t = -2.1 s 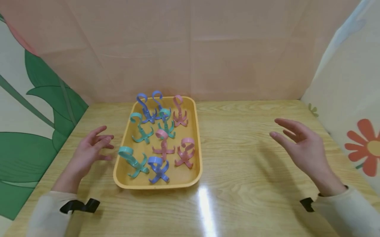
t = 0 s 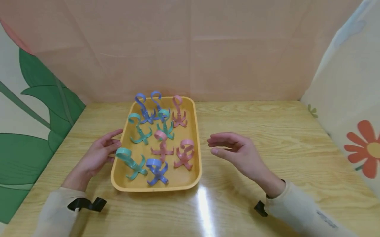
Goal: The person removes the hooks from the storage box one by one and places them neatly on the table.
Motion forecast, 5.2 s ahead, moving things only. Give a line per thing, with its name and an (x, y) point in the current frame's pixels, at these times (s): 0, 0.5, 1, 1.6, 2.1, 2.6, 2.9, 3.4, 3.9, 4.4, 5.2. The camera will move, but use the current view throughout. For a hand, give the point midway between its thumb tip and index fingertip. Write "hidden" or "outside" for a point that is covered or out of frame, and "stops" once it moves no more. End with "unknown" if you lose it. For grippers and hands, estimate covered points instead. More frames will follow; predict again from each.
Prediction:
pink plastic four-prong hook: (185, 155) (185, 155) (185, 155) (185, 155) (185, 155) (184, 153) (184, 150) (195, 140) (208, 134) (215, 126) (212, 114)
right hand: (219, 144) (206, 144) (199, 143) (197, 145) (197, 144) (198, 143) (199, 141) (211, 130) (223, 122) (229, 114) (224, 101)

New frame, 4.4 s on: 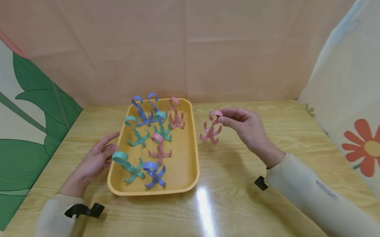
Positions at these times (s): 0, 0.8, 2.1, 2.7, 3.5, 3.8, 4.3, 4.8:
pink plastic four-prong hook: (211, 128) (209, 115) stops
right hand: (226, 115) (221, 102) (222, 102) (227, 103) (200, 126) (189, 138) (171, 157) (163, 164)

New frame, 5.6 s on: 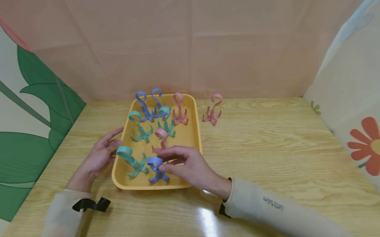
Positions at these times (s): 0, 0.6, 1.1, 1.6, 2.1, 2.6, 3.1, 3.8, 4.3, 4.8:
blue plastic four-prong hook: (158, 170) (157, 169) (157, 170) (159, 168) (166, 162) (180, 149) (199, 140) (225, 130) (235, 122) (242, 116)
right hand: (165, 162) (165, 164) (165, 164) (167, 162) (176, 157) (194, 143) (216, 133) (244, 120) (254, 112) (259, 106)

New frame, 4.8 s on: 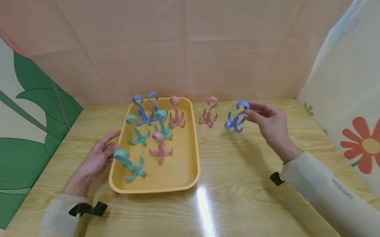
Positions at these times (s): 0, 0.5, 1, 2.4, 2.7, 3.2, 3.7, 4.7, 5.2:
right hand: (254, 107) (254, 104) (252, 104) (254, 101) (255, 106) (242, 114) (227, 123) (196, 139) (182, 139)

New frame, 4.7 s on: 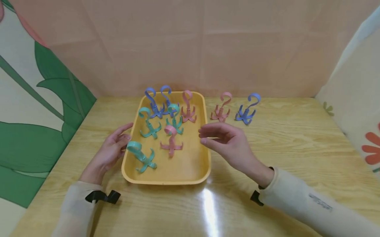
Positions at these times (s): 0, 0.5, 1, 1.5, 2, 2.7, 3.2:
right hand: (209, 136) (194, 135) (187, 132) (179, 132) (178, 134) (179, 133) (187, 131)

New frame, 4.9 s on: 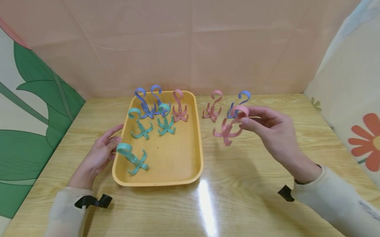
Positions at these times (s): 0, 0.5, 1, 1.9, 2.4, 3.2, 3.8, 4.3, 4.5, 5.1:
pink plastic four-prong hook: (230, 126) (252, 121) (259, 117) (262, 111) stops
right hand: (250, 116) (272, 110) (278, 106) (278, 100) (277, 101) (279, 99) (275, 95) (234, 114) (220, 121) (172, 143)

